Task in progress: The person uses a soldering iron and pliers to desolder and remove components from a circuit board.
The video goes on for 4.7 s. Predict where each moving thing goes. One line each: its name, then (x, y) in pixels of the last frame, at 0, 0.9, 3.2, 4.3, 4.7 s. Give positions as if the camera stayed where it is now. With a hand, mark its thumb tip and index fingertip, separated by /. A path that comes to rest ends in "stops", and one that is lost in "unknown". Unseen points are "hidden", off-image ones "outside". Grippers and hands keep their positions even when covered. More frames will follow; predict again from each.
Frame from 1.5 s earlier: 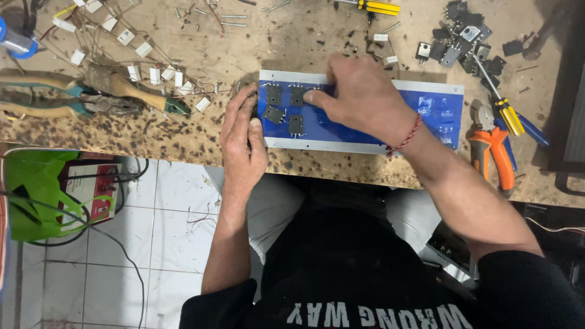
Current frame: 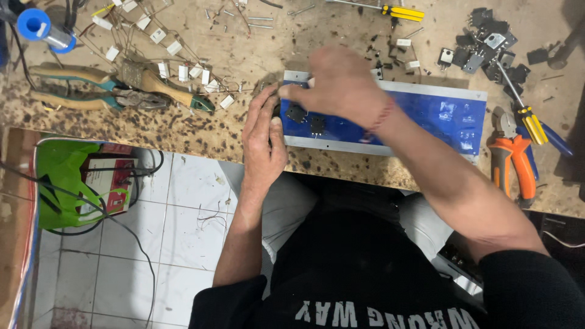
left hand: (274, 122)/(279, 96) (273, 119)/(278, 95) (322, 152)/(288, 83) (325, 155)/(274, 81) (325, 154)/(272, 84)
right hand: (279, 89)/(298, 75) (287, 120)/(315, 115) (532, 74)/(525, 68) (427, 166)/(428, 127) (406, 169)/(404, 120)

